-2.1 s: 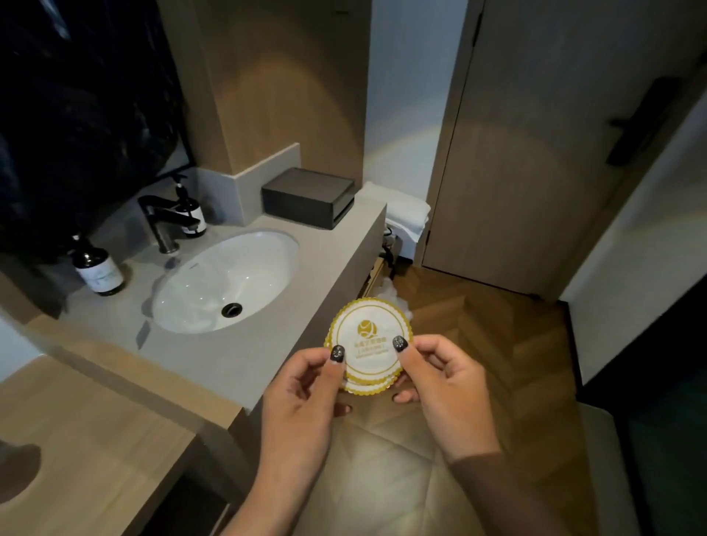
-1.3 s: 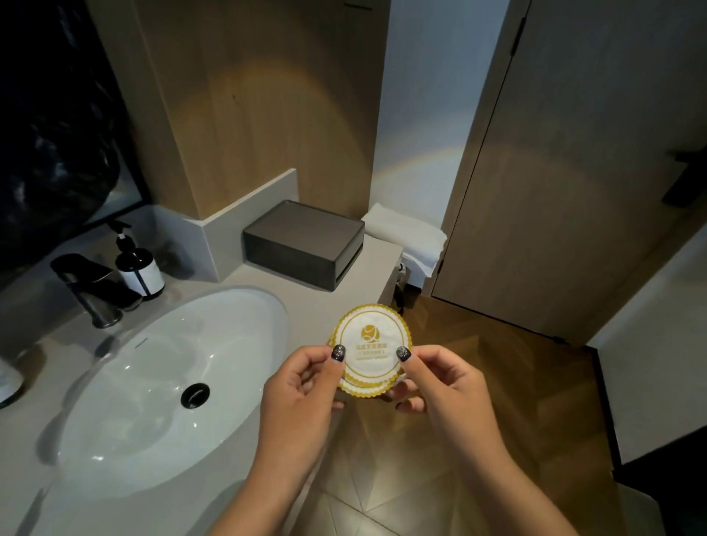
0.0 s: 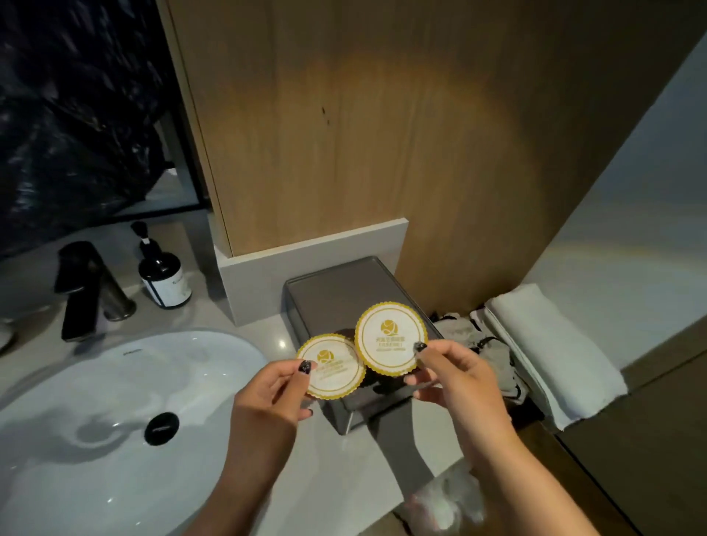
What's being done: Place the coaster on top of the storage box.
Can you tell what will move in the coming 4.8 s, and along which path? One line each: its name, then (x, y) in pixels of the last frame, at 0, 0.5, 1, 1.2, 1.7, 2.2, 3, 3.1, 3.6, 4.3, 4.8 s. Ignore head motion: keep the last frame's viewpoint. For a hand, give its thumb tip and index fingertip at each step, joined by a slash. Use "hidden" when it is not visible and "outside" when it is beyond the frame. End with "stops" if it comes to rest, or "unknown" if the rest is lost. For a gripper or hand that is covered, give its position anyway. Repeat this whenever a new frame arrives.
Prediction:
round white coaster with gold rim: (391, 338) (331, 299) (323, 293) stops
round white coaster with gold rim: (330, 366) (289, 325) (269, 314) (267, 319) (272, 320) (279, 324) (373, 316) (383, 314) (379, 313) (368, 285) (366, 284)
left hand: (305, 371)/(314, 370) (267, 326)/(277, 321) (252, 314)/(261, 311) (252, 318)/(260, 315) (257, 319)/(265, 316) (260, 324)/(269, 320) (347, 324)/(348, 296) (357, 335)/(353, 308) (361, 353)/(364, 339) stops
right hand: (418, 353)/(413, 356) (350, 298)/(350, 301) (343, 282)/(351, 285) (340, 307)/(335, 283) (328, 315)/(323, 305) (331, 316)/(319, 294) (389, 311)/(389, 291) (396, 310)/(398, 291) (393, 323)/(385, 308) (370, 307)/(364, 294) (369, 306)/(362, 293)

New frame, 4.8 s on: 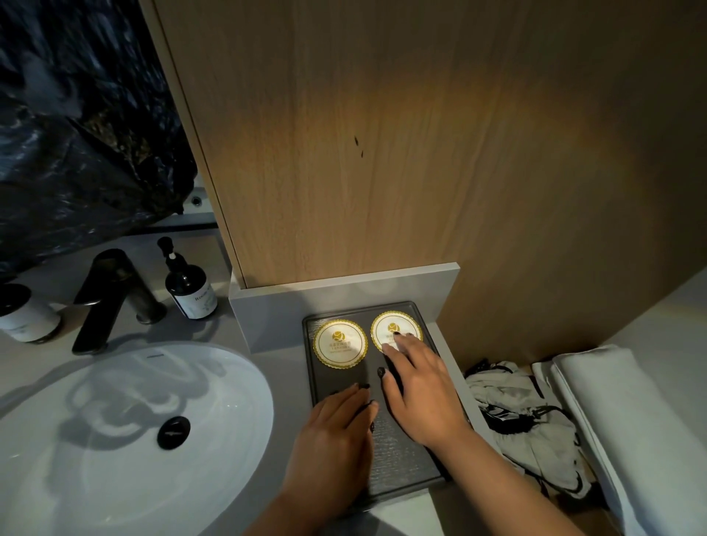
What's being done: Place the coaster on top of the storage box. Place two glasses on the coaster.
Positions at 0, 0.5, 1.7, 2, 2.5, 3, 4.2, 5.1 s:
left hand: (367, 437)/(379, 412) (359, 429)/(365, 402) unknown
right hand: (389, 371)/(386, 348) (384, 378)/(375, 346) outside outside outside outside outside outside

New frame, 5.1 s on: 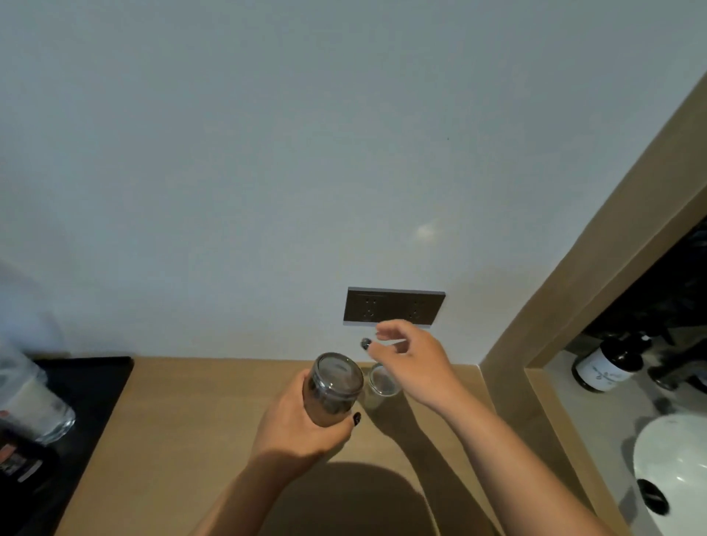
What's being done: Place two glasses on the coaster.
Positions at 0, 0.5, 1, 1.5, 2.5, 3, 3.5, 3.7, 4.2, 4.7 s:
smoky gray drinking glass: (333, 389) (314, 382) (308, 381) (322, 439) outside outside outside outside outside outside
clear drinking glass: (381, 385) (385, 385) (386, 389) (447, 439) outside hidden hidden outside outside outside
left hand: (358, 420)/(333, 381) (333, 408)/(315, 369) (332, 406)/(310, 373) (355, 470)/(330, 420) outside unknown
right hand: (367, 344)/(371, 324) (365, 396)/(403, 366) (365, 399)/(391, 374) (452, 441)/(453, 426) unknown

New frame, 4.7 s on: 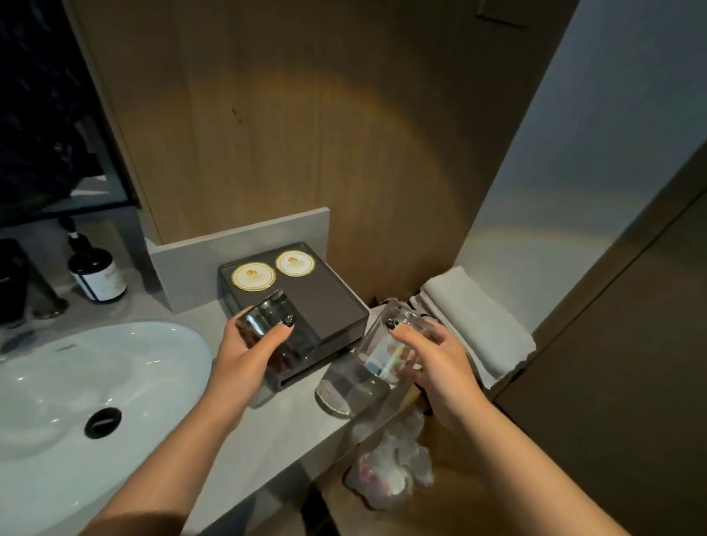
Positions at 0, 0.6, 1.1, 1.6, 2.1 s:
smoky gray drinking glass: (276, 332) (242, 259) (251, 241) (251, 257) (251, 258)
clear drinking glass: (394, 343) (345, 263) (315, 228) (298, 239) (295, 242)
left hand: (288, 323)/(266, 310) (258, 260)/(236, 241) (272, 253)/(243, 226) (270, 268)/(242, 240) (267, 270)/(241, 239)
right hand: (391, 329)/(397, 320) (335, 263)/(352, 245) (304, 231)/(317, 215) (291, 246)/(300, 224) (288, 252)/(297, 225)

